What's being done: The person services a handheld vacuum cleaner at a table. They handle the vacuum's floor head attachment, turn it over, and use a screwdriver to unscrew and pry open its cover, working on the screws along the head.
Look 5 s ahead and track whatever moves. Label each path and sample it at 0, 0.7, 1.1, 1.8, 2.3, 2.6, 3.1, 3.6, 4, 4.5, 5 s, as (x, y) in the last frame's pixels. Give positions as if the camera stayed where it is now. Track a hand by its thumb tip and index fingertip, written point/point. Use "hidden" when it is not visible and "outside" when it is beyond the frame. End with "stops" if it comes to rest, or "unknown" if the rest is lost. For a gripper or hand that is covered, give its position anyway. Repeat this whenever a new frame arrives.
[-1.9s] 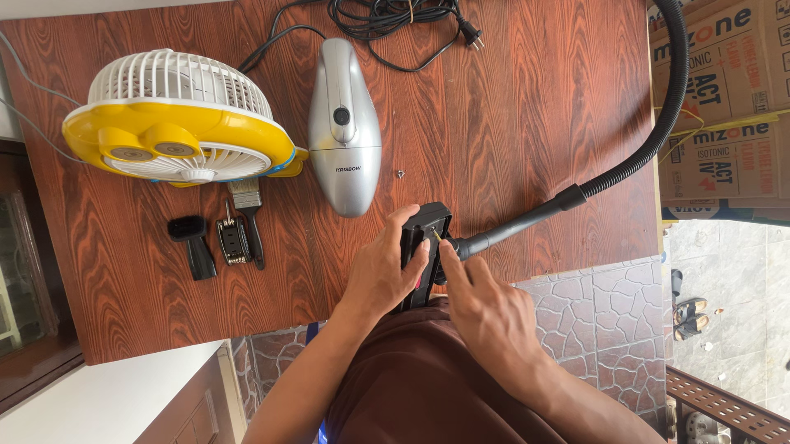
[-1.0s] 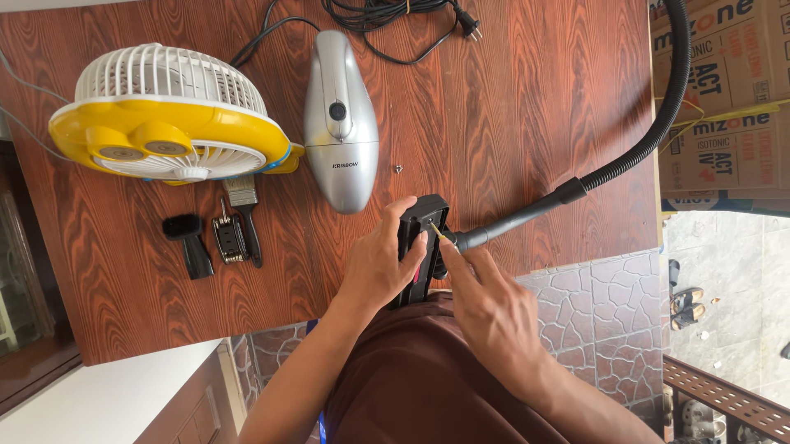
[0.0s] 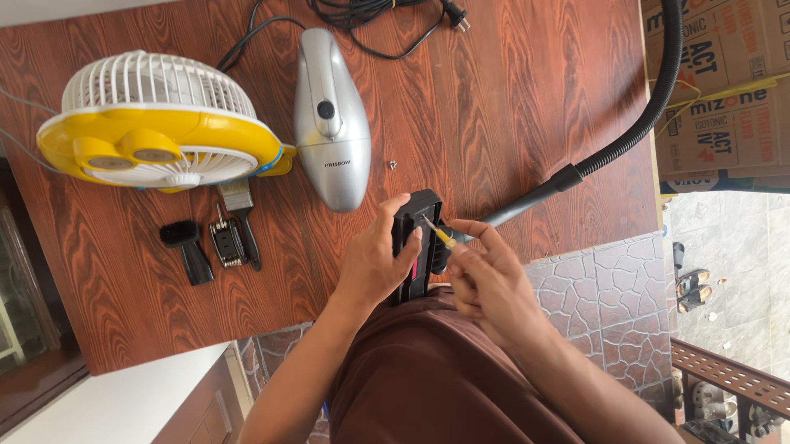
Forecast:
black vacuum floor head with attached hose: (417, 243) (391, 222) (366, 232) (357, 221) (378, 224) (382, 230) (394, 234) (400, 240) (393, 253) (400, 250) (401, 253)
small yellow screwdriver: (447, 241) (476, 220) (492, 242) (472, 236) (417, 259) (411, 260) (415, 263) (410, 263) (408, 274) (412, 263) (414, 275)
left hand: (421, 230)/(402, 195) (400, 204)/(373, 169) (374, 234)/(344, 206) (363, 226)/(336, 195) (380, 230)/(370, 184) (387, 241)/(377, 195) (399, 248)/(389, 206) (398, 256)/(390, 223) (398, 265)/(384, 232) (402, 259)/(402, 210) (404, 261)/(405, 214)
right hand: (458, 252)/(450, 229) (483, 242)/(486, 207) (502, 264)/(491, 238) (475, 251)/(475, 232) (425, 280)/(427, 256) (418, 281)/(420, 253) (421, 285)/(424, 257) (416, 303)/(418, 268) (412, 296)/(415, 277) (424, 303)/(422, 269) (415, 294)/(419, 272)

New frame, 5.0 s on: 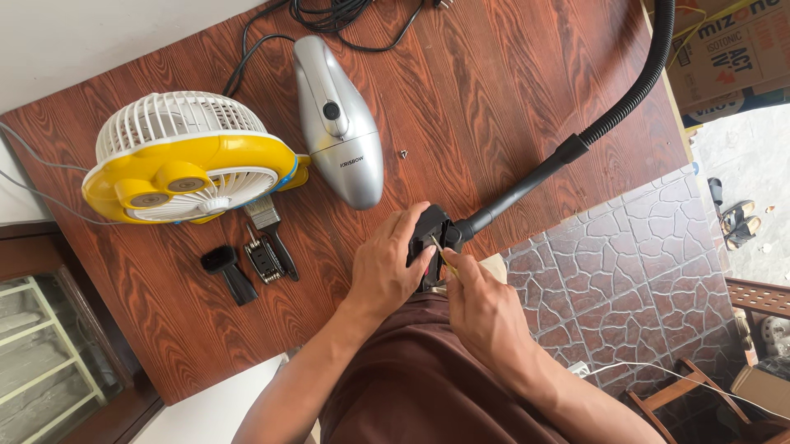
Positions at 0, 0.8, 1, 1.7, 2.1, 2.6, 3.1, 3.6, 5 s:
small yellow screwdriver: (446, 259) (453, 262) (444, 247) (458, 259) (460, 259) (449, 244) (458, 251) (463, 251) (457, 247)
left hand: (433, 247)/(424, 201) (432, 246)/(421, 198) (436, 248)/(418, 200) (441, 249)/(426, 209) (442, 243)/(429, 196) (440, 242)/(442, 197) stops
right hand: (450, 277)/(449, 256) (455, 274)/(454, 248) (456, 278)/(453, 248) (470, 267)/(461, 255) (463, 272)/(462, 240) (458, 273)/(456, 246) (461, 265)/(462, 249) (475, 259)/(467, 250) (464, 273)/(468, 265)

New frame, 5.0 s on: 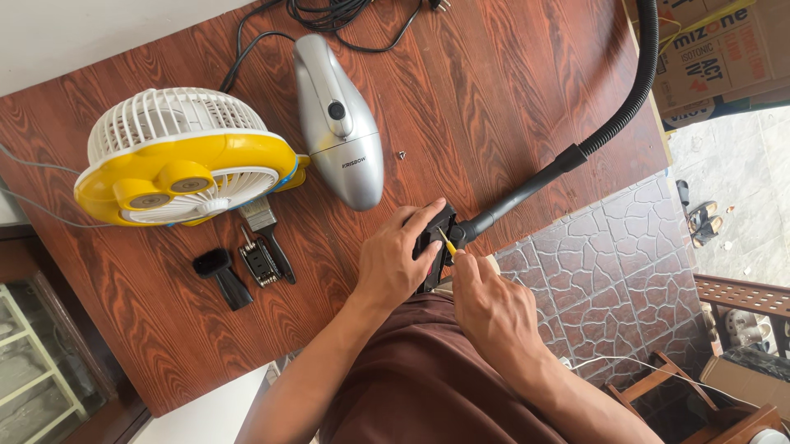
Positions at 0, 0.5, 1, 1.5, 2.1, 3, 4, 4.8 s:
black vacuum floor head with attached hose: (436, 243) (436, 244) (437, 245) (427, 242) (437, 242) (436, 240) (437, 244) (412, 239)
small yellow screwdriver: (451, 248) (452, 248) (457, 252) (448, 244) (455, 250) (453, 242) (456, 252) (483, 235)
left hand: (440, 245)/(441, 198) (438, 245)/(436, 199) (440, 244)/(438, 199) (433, 240)/(420, 198) (440, 246)/(435, 197) (441, 239)/(436, 192) (439, 243)/(433, 194) (407, 215)/(396, 183)
right hand: (457, 273)/(461, 265) (456, 263)/(464, 256) (469, 256)/(466, 262) (456, 271)/(458, 242) (460, 268)/(466, 255) (467, 276)/(466, 249) (459, 265)/(465, 254) (498, 249)/(478, 235)

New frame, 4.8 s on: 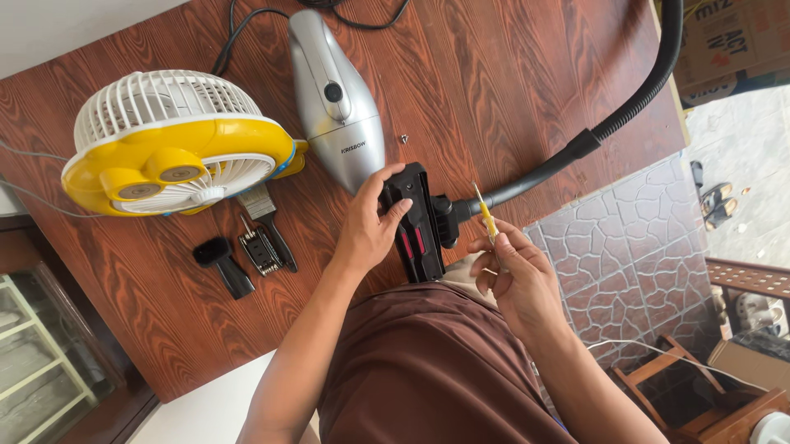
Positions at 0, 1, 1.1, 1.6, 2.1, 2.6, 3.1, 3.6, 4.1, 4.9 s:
black vacuum floor head with attached hose: (416, 224) (402, 235) (399, 230) (388, 214) (396, 204) (401, 196) (417, 197) (421, 199) (419, 218) (410, 237)
small yellow screwdriver: (489, 221) (454, 230) (459, 231) (465, 262) (464, 261) (464, 256) (475, 258) (490, 266) (477, 172) (456, 207)
left hand: (411, 201)/(399, 167) (399, 217)/(377, 178) (398, 210)/(376, 171) (384, 173)/(356, 133) (408, 209)/(349, 126) (425, 255)/(363, 167) (435, 261)/(388, 168) (421, 264)/(393, 183) (417, 277)/(398, 217) (417, 241)/(405, 196)
right hand: (504, 234)/(484, 221) (458, 248)/(458, 242) (460, 248)/(461, 246) (432, 289)/(440, 277) (424, 289)/(449, 276) (429, 286)/(451, 275) (430, 290)/(458, 275) (457, 270)/(473, 261) (431, 204)/(467, 189) (418, 244)/(436, 209)

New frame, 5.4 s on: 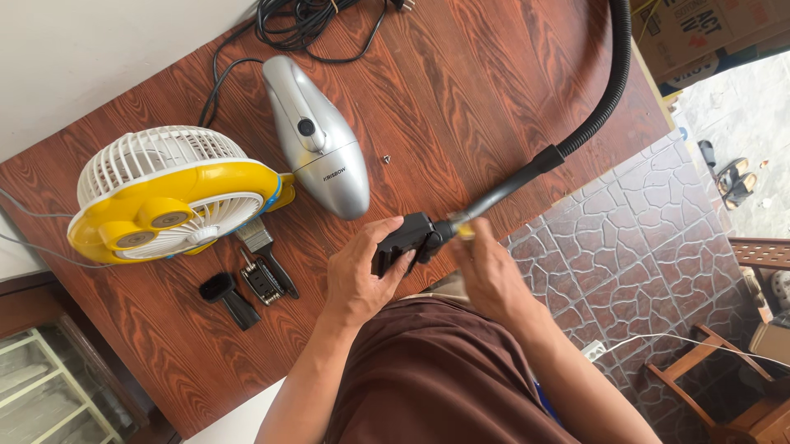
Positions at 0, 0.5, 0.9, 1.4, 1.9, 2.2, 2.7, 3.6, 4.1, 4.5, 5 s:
black vacuum floor head with attached hose: (402, 243) (395, 240) (401, 240) (414, 252) (415, 253) (417, 252) (419, 252) stops
small yellow screwdriver: (465, 232) (467, 238) (454, 266) (444, 276) (442, 274) (439, 265) (436, 264) (448, 267) (449, 265) (435, 256) (438, 256)
left hand: (411, 252)/(396, 218) (405, 245)/(385, 213) (407, 247)/(388, 213) (418, 257)/(412, 217) (419, 259)/(411, 220) (419, 256)/(411, 218) (422, 255)/(413, 216) (426, 256)/(419, 220) stops
right hand: (451, 248)/(467, 240) (462, 254)/(457, 249) (460, 286)/(467, 264) (449, 295)/(457, 276) (448, 296)/(456, 278) (451, 292)/(451, 263) (449, 296)/(447, 274) (450, 280)/(457, 272) (459, 286)/(459, 263) (462, 298)/(445, 261) (454, 293)/(445, 262)

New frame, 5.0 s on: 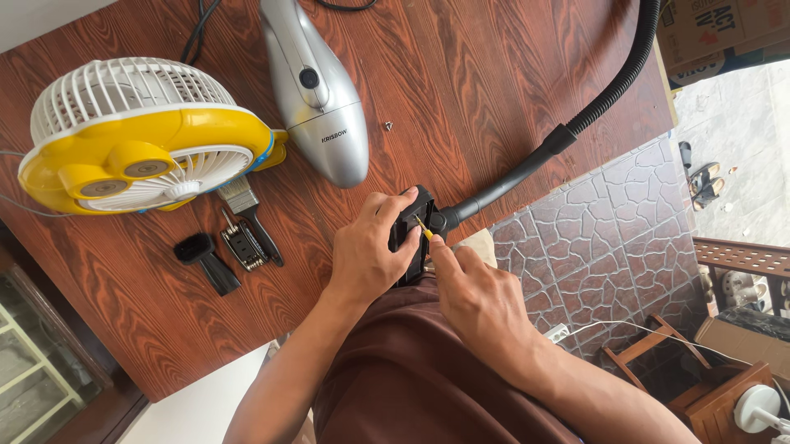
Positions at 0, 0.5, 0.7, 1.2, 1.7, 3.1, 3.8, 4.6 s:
black vacuum floor head with attached hose: (413, 231) (416, 230) (416, 230) (418, 231) (414, 228) (418, 228) (415, 227) (434, 212)
small yellow screwdriver: (428, 233) (430, 232) (433, 235) (446, 243) (430, 230) (431, 228) (438, 239) (469, 235)
left hand: (419, 228)/(413, 190) (419, 227)/(413, 189) (418, 226)/(413, 188) (424, 231)/(417, 189) (419, 228)/(413, 184) (421, 226)/(414, 185) (420, 225)/(413, 185) (448, 209)/(435, 163)
right hand: (441, 271)/(435, 239) (440, 258)/(440, 240) (439, 254)/(445, 241) (451, 254)/(462, 237) (441, 266)/(443, 238) (437, 256)/(437, 235) (436, 249)/(445, 236) (460, 257)/(477, 233)

